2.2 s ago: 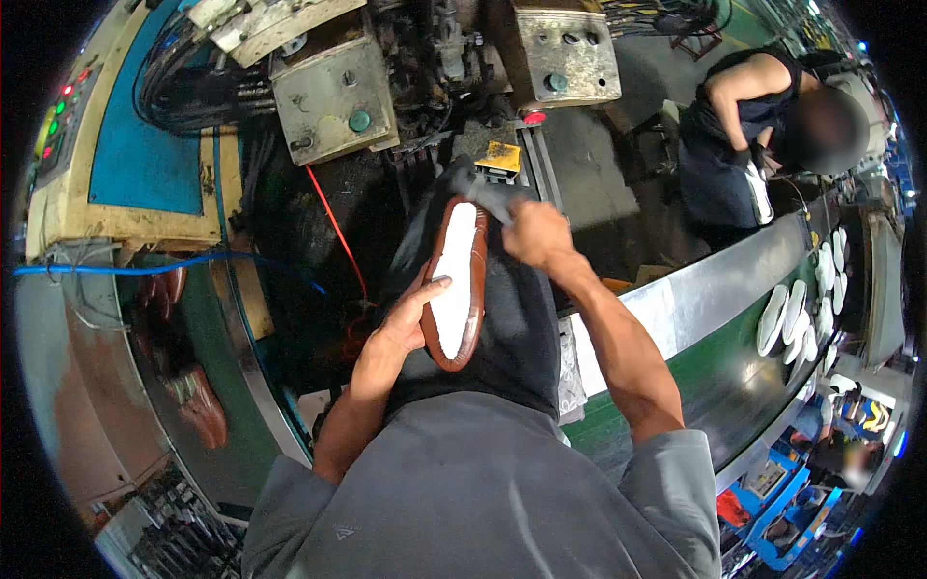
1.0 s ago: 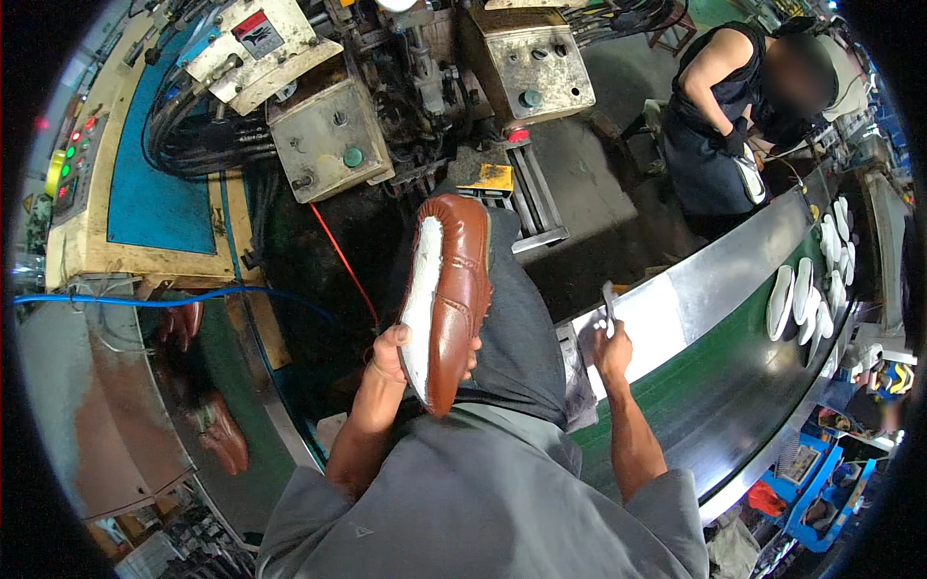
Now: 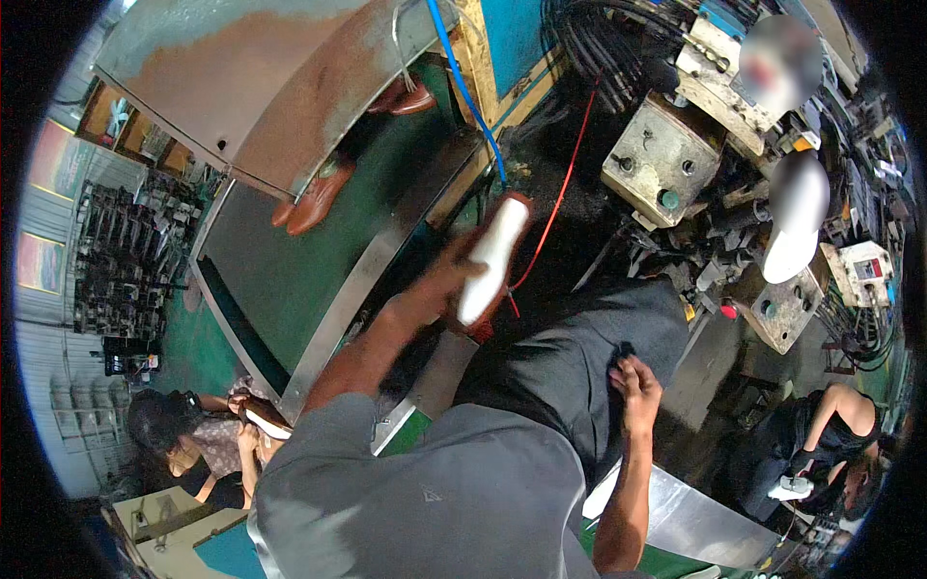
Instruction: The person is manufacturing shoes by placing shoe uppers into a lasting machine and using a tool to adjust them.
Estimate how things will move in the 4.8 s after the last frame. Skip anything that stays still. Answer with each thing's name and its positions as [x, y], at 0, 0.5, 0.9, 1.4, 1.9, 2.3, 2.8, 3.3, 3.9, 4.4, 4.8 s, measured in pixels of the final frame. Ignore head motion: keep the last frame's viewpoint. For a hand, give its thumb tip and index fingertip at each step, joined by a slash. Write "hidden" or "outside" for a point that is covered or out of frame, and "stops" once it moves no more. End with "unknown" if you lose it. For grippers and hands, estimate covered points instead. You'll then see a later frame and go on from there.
brown leather shoe: [490, 263] [318, 197] stops
metal lasting pliers: [629, 505] [629, 505] [629, 505] [629, 505] [622, 497] [738, 429] [682, 369] [683, 360] [669, 381] [678, 380] [705, 368]
white sneaker on a last: [797, 220] [797, 220] [797, 220] [809, 227] [759, 338] [644, 379] [639, 375] [647, 375] [447, 249] [283, 306] [242, 289]
left hand: [483, 272]/[481, 236] [331, 221]/[340, 201] [464, 193]/[468, 183] [786, 189]/[784, 188] [713, 325]/[723, 277] [625, 368]/[632, 339] [622, 373]/[618, 332] [622, 387]/[624, 333] [457, 266]/[431, 219] [296, 331]/[295, 301] [389, 251]/[389, 239]
right hand: [628, 366]/[627, 357] [643, 370]/[639, 363] [631, 361]/[627, 349] [627, 470]/[644, 477] [614, 502]/[616, 499] [686, 405]/[698, 399] [655, 393]/[664, 393] [673, 378]/[684, 375] [650, 394]/[653, 391] [668, 380]/[665, 383] [703, 355]/[695, 366]

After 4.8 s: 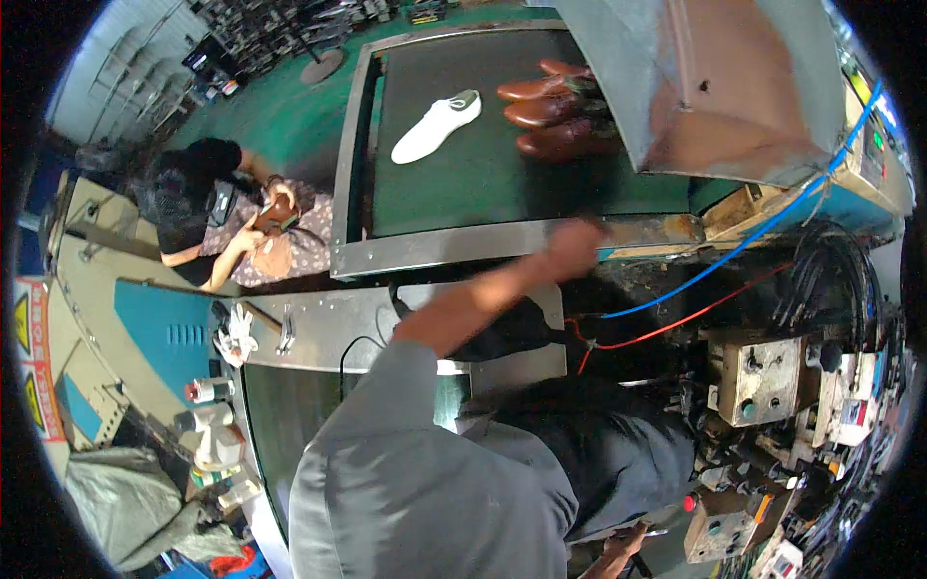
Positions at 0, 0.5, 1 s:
metal lasting pliers: [645, 534] [576, 545] [504, 547]
left hand: [590, 250]/[598, 242] [638, 468]/[645, 462] [636, 443]/[636, 434]
right hand: [646, 524]/[634, 524] [608, 522]/[598, 523] [503, 537]/[496, 542]

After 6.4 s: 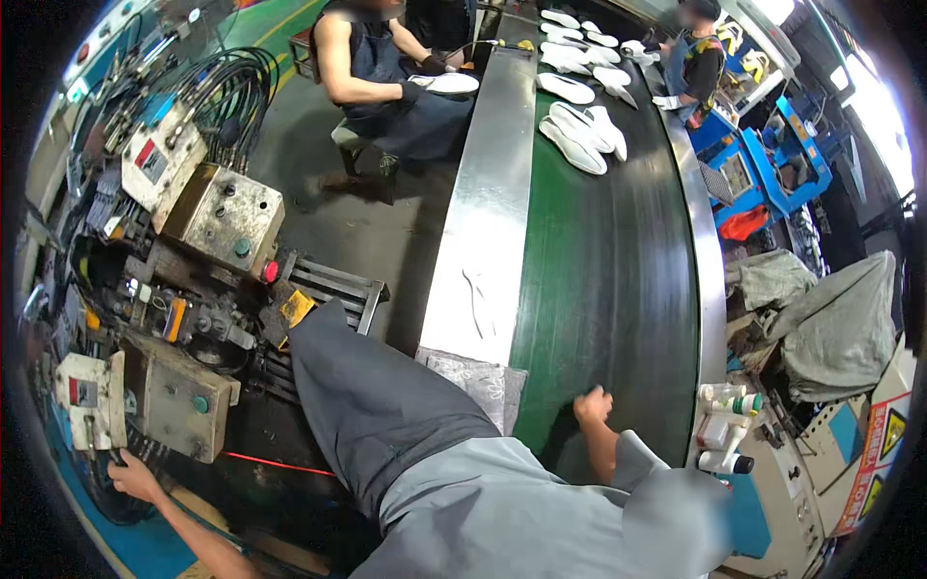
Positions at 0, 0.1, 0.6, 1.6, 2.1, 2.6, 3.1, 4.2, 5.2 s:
white sneaker on a last: [572, 146] [572, 146] [572, 146] [572, 146] [572, 146] [572, 146] [572, 146] [581, 141] [468, 251]
left hand: [117, 447]/[106, 457] [127, 450]/[109, 457] [423, 358]/[427, 349] [429, 358]/[429, 348] [428, 357]/[428, 347] [432, 355]/[434, 346] [430, 359]/[431, 350] [470, 356]/[461, 319] [382, 335]/[368, 251]
right hand: [575, 393]/[591, 382] [580, 418]/[599, 412] [578, 429]/[594, 431] [572, 429]/[594, 440] [570, 424]/[589, 432] [579, 424]/[594, 429] [575, 423]/[587, 419] [552, 185]/[555, 194] [459, 256]/[468, 219]

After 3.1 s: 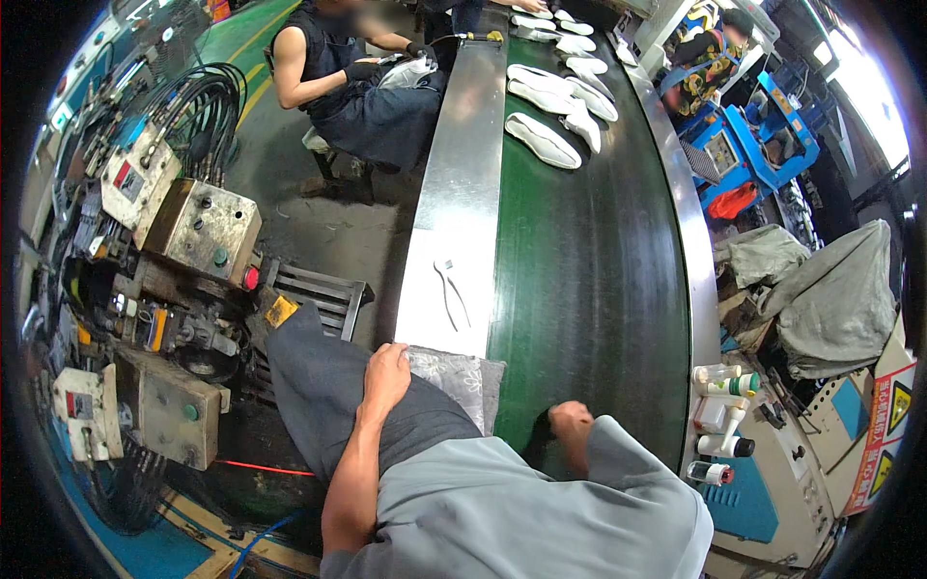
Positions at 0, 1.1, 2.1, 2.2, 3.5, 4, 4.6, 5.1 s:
white sneaker on a last: [543, 140] [543, 128] [348, 221] [260, 292] [215, 412] [256, 412] [255, 408] [223, 419]
left hand: [404, 356]/[405, 347] [446, 352]/[434, 315] [331, 329]/[322, 251] [356, 380]/[303, 296] [256, 351]/[237, 324] [278, 370]/[274, 343] [280, 354]/[275, 347] [274, 359]/[276, 346]
right hand: [561, 413]/[574, 409] [521, 177]/[526, 185] [418, 251]/[420, 213] [369, 265]/[355, 222] [343, 407]/[334, 377] [324, 388]/[315, 332] [386, 413]/[336, 408] [395, 403]/[343, 406]

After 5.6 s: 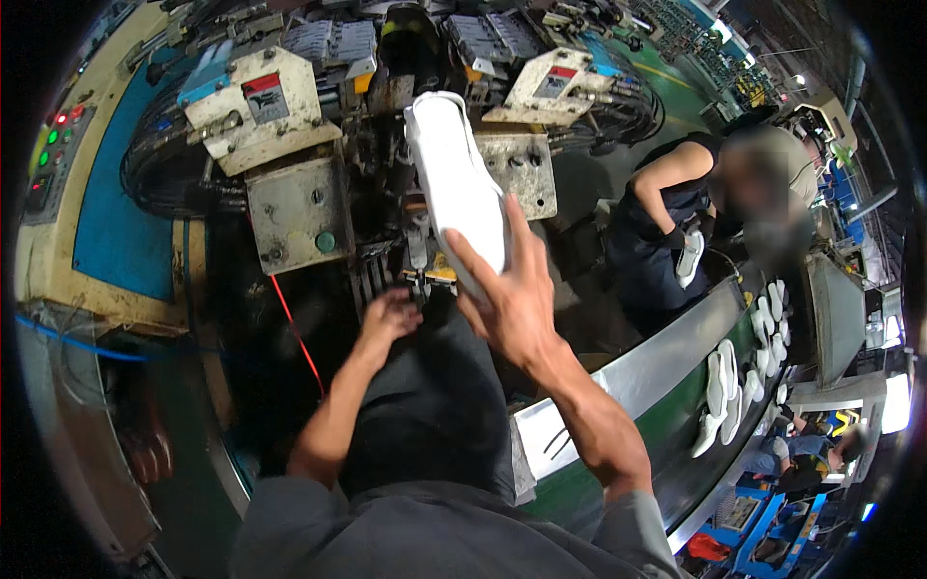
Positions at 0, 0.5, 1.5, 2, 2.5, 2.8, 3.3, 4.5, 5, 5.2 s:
white sneaker on a last: [459, 191] [432, 127] [437, 123] [434, 129] [429, 141] [423, 134] [423, 118] [431, 65] stops
left hand: [404, 309]/[404, 294] [370, 380]/[371, 368] [194, 169]/[196, 157] [182, 179]/[186, 161] [185, 179]/[191, 162] [190, 173]/[193, 159] [206, 175]/[206, 153] [198, 177]/[197, 155] [188, 170]/[188, 156] [189, 174]/[192, 162]
right hand: [471, 301]/[448, 238] [427, 200]/[417, 150] [434, 190]/[435, 145] [441, 198]/[437, 151] [433, 207]/[428, 158] [426, 204]/[418, 154] [417, 176]/[410, 133] [422, 216]/[424, 184] [422, 312]/[430, 297] [414, 309]/[420, 297]

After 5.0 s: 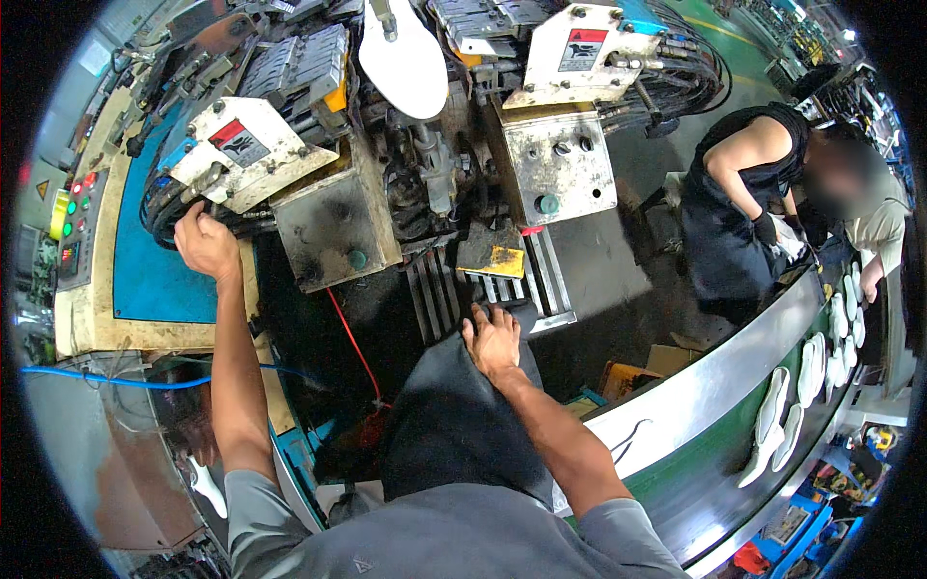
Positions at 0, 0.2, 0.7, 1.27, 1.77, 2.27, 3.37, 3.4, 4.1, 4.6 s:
white sneaker on a last: [403, 55] [403, 55] [403, 55] [403, 55] [403, 55] [403, 55] [432, 134] [437, 136] [469, 424] [468, 432]
left hand: [201, 216]/[200, 203] [203, 220]/[205, 207] [201, 223]/[203, 211] [200, 225]/[204, 213] [201, 224]/[205, 213] [212, 220]/[214, 208] [402, 108]/[427, 109] [407, 111]/[429, 112] [474, 385]/[454, 332] [458, 398]/[453, 374]
right hand: [466, 324]/[476, 306] [457, 321]/[466, 305] [464, 318]/[473, 307] [458, 318]/[466, 309] [462, 318]/[469, 306] [470, 316]/[480, 308] [482, 322]/[484, 310] [483, 323]/[485, 311] [599, 440]/[629, 434] [626, 428]/[617, 425]

